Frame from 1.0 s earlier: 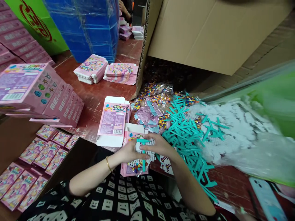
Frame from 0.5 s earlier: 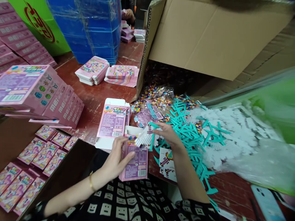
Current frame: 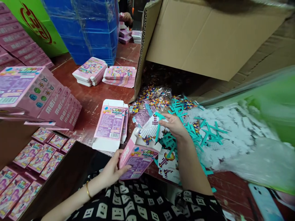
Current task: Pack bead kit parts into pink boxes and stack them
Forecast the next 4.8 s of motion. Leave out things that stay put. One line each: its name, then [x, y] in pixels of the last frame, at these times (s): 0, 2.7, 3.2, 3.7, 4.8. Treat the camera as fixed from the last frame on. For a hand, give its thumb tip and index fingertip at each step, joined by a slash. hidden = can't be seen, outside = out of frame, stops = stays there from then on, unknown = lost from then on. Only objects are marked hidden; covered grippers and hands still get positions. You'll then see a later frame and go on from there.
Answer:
pink bead kit box: [137, 157] hidden hidden [136, 129] [2, 81]

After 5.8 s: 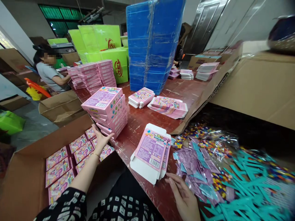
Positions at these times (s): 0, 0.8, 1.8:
right hand: [170, 178]/[167, 174] [117, 84]/[122, 88] [110, 94]/[115, 97]

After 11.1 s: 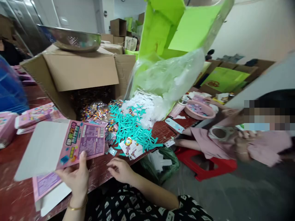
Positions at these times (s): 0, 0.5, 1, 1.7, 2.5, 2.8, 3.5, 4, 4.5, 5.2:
pink bead kit box: [76, 144] [100, 157] [122, 169] [109, 169] [106, 190] [104, 166] [101, 163] [101, 156] [102, 159] [102, 159]
pixel pattern card: [129, 145] [129, 145] [129, 145] [129, 145] [129, 145] [128, 145] [128, 147] [130, 145] [113, 150] [111, 146]
white plastic pegboard: hidden hidden hidden hidden hidden hidden hidden hidden [145, 121] [123, 132]
right hand: [109, 170]/[106, 167] [110, 176]/[110, 173] unknown

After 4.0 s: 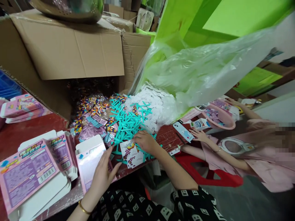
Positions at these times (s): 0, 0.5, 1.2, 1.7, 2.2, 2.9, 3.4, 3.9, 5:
pixel pattern card: [129, 149] [108, 156] [107, 151] outside [34, 193] [96, 174] [94, 169] [95, 169] [86, 174]
white plastic pegboard: hidden [149, 124] [122, 137] hidden hidden [140, 140] [141, 137] [124, 144] [82, 107]
left hand: [120, 163]/[114, 146] [108, 155]/[108, 152] [103, 153]/[103, 147] outside outside [86, 182]/[93, 172] [88, 172]/[92, 167] [86, 172]/[90, 166] [74, 176]/[80, 170]
right hand: [133, 143]/[131, 144] [150, 117]/[151, 117] [126, 141]/[126, 140] unknown

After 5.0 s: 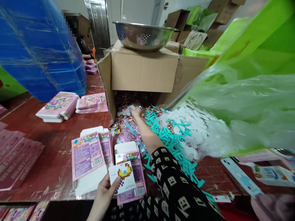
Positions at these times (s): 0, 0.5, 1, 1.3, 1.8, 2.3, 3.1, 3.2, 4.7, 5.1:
pink bead kit box: [130, 173] [130, 173] [130, 173] [130, 173] [130, 173] [130, 173] [130, 173] [130, 173] [132, 174] [137, 185]
pixel pattern card: [122, 176] [124, 174] [126, 172] [128, 171] [135, 184] [137, 185] [141, 185] [135, 170] [141, 138] [136, 157]
white plastic pegboard: [126, 112] [146, 118] [151, 164] [140, 163] [137, 168] [144, 164] [140, 189] [134, 174] [140, 137] [135, 155]
small bag of colored beads: [127, 115] [137, 115] [138, 167] [132, 166] [129, 166] [135, 163] hidden hidden [134, 142] hidden
teal plastic tool: hidden hidden hidden hidden hidden hidden hidden [170, 134] [147, 132] [137, 152]
right hand: [131, 106]/[132, 108] [150, 112]/[152, 111] [163, 158]/[160, 151] [150, 158]/[151, 153] [152, 169]/[148, 164] [144, 168]/[143, 156] unknown

